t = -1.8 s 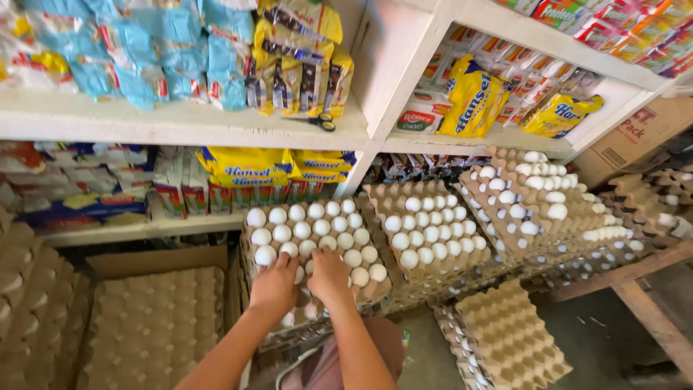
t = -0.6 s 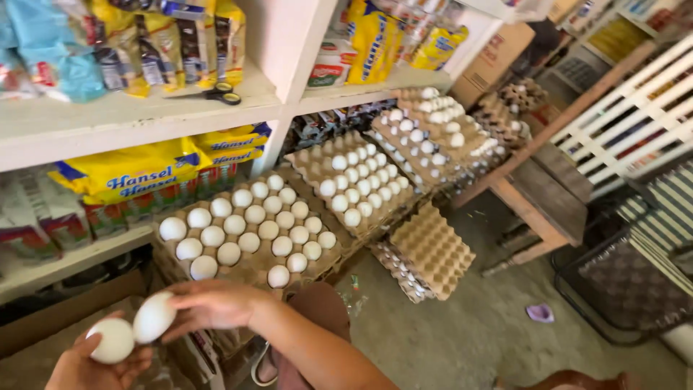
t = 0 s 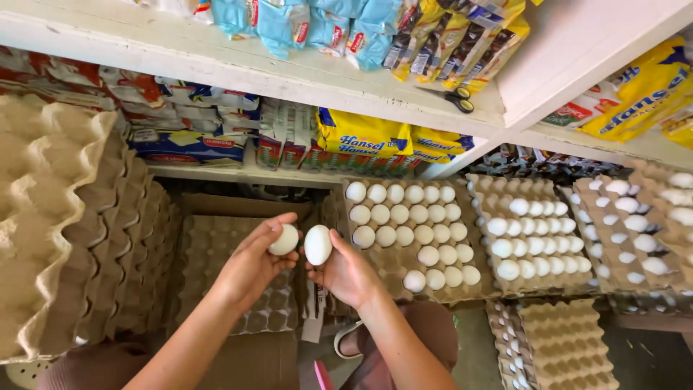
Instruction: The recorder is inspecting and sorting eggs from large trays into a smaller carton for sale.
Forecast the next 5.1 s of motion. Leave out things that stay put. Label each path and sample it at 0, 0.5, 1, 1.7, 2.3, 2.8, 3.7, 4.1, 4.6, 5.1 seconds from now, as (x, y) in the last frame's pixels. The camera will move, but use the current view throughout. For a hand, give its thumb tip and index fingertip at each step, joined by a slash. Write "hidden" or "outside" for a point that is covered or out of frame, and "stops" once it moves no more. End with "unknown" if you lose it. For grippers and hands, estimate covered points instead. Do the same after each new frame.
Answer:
white egg: (283, 239) (285, 238) (279, 252) (271, 256) (257, 294) (270, 308) (255, 311) stops
white egg: (317, 245) (322, 249) (323, 243) (311, 256) (285, 303) (282, 311) (276, 311) stops
white egg: (415, 281) (415, 281) (415, 281) (415, 281) (415, 281) (415, 281) (415, 281) (405, 265) (399, 254) (336, 244)
white egg: (435, 278) (435, 278) (435, 278) (435, 278) (435, 278) (435, 278) (435, 278) (427, 264) (425, 263) (369, 239)
left hand: (275, 228)/(291, 218) (280, 228)/(289, 221) (281, 240)/(290, 232) (257, 225)/(280, 241) (262, 301)/(256, 283) (262, 315)/(268, 295) (304, 249)/(304, 239) (408, 278)/(403, 259) (407, 273)/(396, 247) (344, 264)/(339, 232)
right hand: (335, 232)/(309, 238) (326, 248)/(320, 230) (337, 242)/(314, 224) (323, 242)/(310, 241) (283, 311)/(284, 291) (290, 315)/(280, 303) (368, 268)/(362, 252) (433, 276)/(434, 252) (425, 275)/(435, 256) (380, 244)/(366, 223)

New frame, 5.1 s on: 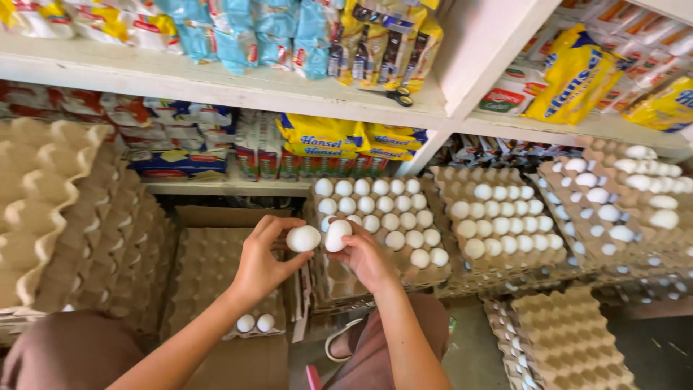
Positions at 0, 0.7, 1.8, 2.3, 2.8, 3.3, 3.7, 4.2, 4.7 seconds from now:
white egg: (303, 238) (282, 236) (260, 247) (253, 249) (239, 251) (201, 288) (208, 323) hidden hidden
white egg: (338, 235) (310, 229) (306, 238) (303, 234) (295, 237) (252, 282) (237, 317) (231, 322) (233, 323)
left hand: (309, 253)/(301, 225) (285, 258)/(279, 222) (263, 258)/(268, 228) (242, 239)/(268, 243) (232, 227)/(258, 248) (201, 281)/(206, 273) (221, 328)/(210, 314) (222, 332)/(223, 312) (218, 327)/(220, 320)
right hand: (347, 237)/(335, 221) (322, 230)/(305, 215) (315, 238)/(310, 224) (317, 223)/(295, 225) (307, 221)/(294, 241) (257, 275)/(258, 277) (239, 330)/(236, 308) (238, 333)/(232, 316) (244, 328)/(233, 310)

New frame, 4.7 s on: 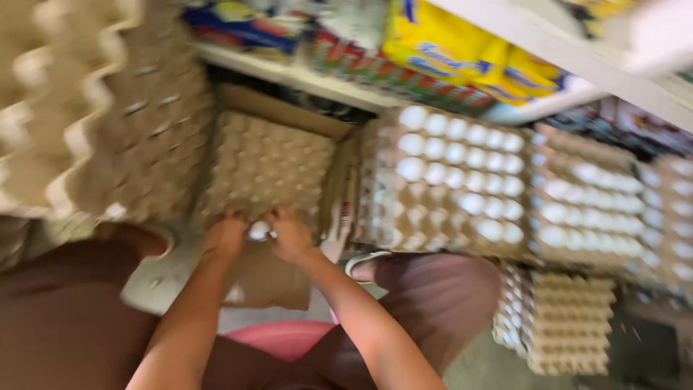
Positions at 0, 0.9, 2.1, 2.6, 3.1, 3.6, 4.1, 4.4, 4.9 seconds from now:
white egg: (471, 203) (479, 199) (407, 157) (344, 156) (338, 152) (314, 162) stops
white egg: (493, 206) (486, 199) (446, 167) (386, 167) (384, 168) (381, 169) (375, 166) (375, 175) (377, 174)
left hand: (239, 227)/(241, 220) (468, 214)/(483, 191) (393, 148)/(402, 142) (330, 143)/(348, 144) (322, 138)/(345, 136) (309, 141)/(323, 144) (314, 144)/(331, 139) (313, 146)/(322, 157) (312, 146)/(323, 151)
right hand: (270, 239)/(261, 219) (478, 211)/(493, 192) (462, 175)/(461, 153) (399, 157)/(382, 145) (399, 159)/(380, 152) (396, 156)/(382, 148) (393, 164)/(369, 145) (391, 162)/(367, 145) (383, 161)/(372, 157)

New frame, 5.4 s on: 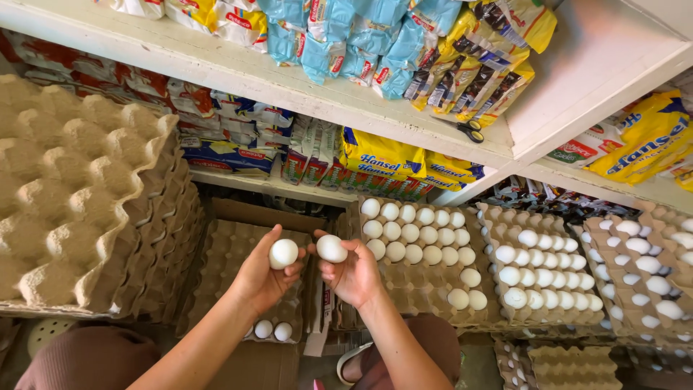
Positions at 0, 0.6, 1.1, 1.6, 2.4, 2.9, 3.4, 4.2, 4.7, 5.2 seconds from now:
white egg: (284, 253) (280, 255) (277, 253) (266, 248) (229, 281) (209, 324) (213, 332) stops
white egg: (331, 249) (336, 254) (320, 253) (324, 255) (291, 286) (235, 321) (220, 314) (217, 311) stops
white egg: (375, 249) (375, 249) (375, 249) (375, 249) (375, 249) (375, 249) (375, 249) (375, 249) (376, 253) (362, 241)
left hand: (276, 228)/(297, 249) (273, 239)/(291, 231) (271, 235)/(291, 238) (257, 234)/(274, 230) (229, 271)/(235, 274) (223, 333)/(207, 320) (220, 344)/(208, 326) (237, 304)/(232, 290) (375, 267)/(375, 244) (366, 247)/(358, 231)
right hand: (344, 243)/(319, 233) (341, 241)/(329, 245) (333, 242)/(311, 236) (330, 244)/(323, 247) (300, 283)/(285, 274) (227, 332)/(231, 307) (222, 323)/(214, 307) (286, 294)/(272, 274) (398, 267)/(392, 248) (389, 260)/(392, 238)

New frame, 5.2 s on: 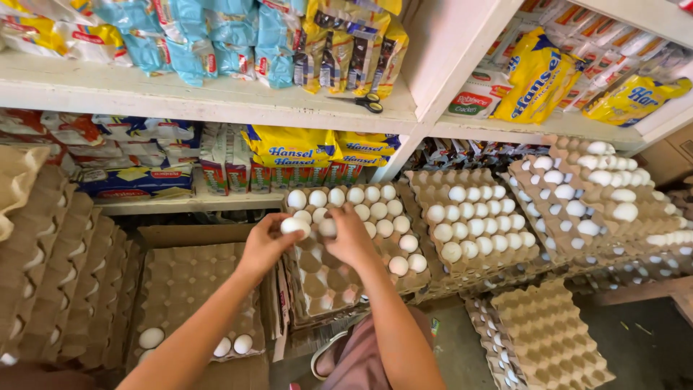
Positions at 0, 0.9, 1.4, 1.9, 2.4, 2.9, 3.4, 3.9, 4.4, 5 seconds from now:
white egg: (295, 227) (222, 249) (207, 264) (201, 262) (213, 266) (211, 268) (209, 270) (201, 269) (196, 268) (194, 312)
white egg: (327, 226) (260, 256) (258, 251) (259, 248) (260, 247) (265, 256) (269, 253) (268, 253) (259, 252) (248, 297)
left hand: (299, 233)/(291, 219) (207, 244)/(237, 239) (203, 250)/(212, 256) (194, 251)/(211, 239) (212, 256)/(221, 249) (207, 253)/(220, 254) (206, 258)/(214, 261) (192, 255)/(209, 260) (183, 261)/(204, 263) (201, 296)/(195, 305)
right hand: (329, 240)/(327, 219) (272, 245)/(260, 243) (270, 236)/(251, 236) (261, 239)/(255, 238) (274, 241)/(258, 236) (260, 237)/(255, 245) (268, 238)/(267, 242) (270, 236)/(257, 242) (266, 238)/(253, 245) (242, 307)/(247, 289)

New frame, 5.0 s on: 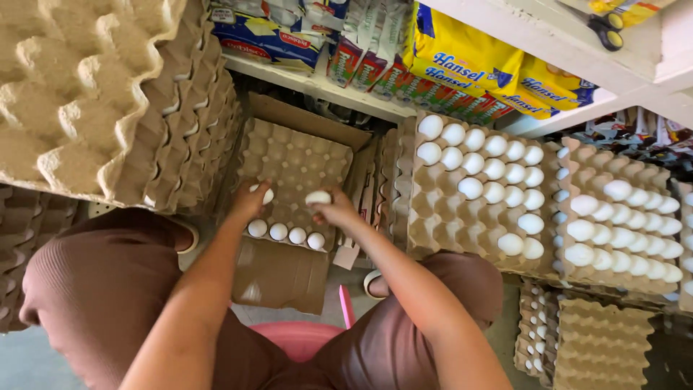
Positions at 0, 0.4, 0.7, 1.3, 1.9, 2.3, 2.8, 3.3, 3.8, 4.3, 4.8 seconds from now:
white egg: (262, 194) (264, 212) (267, 212) (268, 212) (263, 211) (259, 210) (259, 210) (259, 210) (259, 210) (259, 210) hidden
white egg: (318, 199) (288, 218) (285, 216) (282, 217) (288, 211) (288, 211) hidden hidden hidden hidden hidden
white egg: (429, 153) (429, 153) (429, 153) (429, 153) (429, 153) (429, 153) (419, 143) (412, 136) (353, 157) (347, 188) (316, 176)
white egg: (470, 187) (470, 187) (470, 187) (470, 187) (470, 187) (470, 187) (460, 176) (490, 151) (421, 176) (385, 176) (387, 175)
left hand: (270, 181)/(262, 186) (266, 223)/(266, 201) (265, 222)/(266, 204) (267, 222)/(264, 206) (287, 173)/(282, 164) (386, 165)/(386, 151) (408, 157)/(419, 133) (399, 130)/(405, 131) (338, 144)/(365, 143) (359, 182)/(359, 171) (315, 149)/(320, 155)
right hand: (309, 206)/(315, 189) (287, 228)/(285, 208) (285, 228)/(280, 207) (279, 225)/(281, 212) (326, 169)/(327, 150) (469, 177)/(474, 159) (454, 187)/(453, 166) (485, 159)/(490, 139) (431, 167)/(413, 149) (391, 156)/(378, 171) (389, 154)/(381, 161)

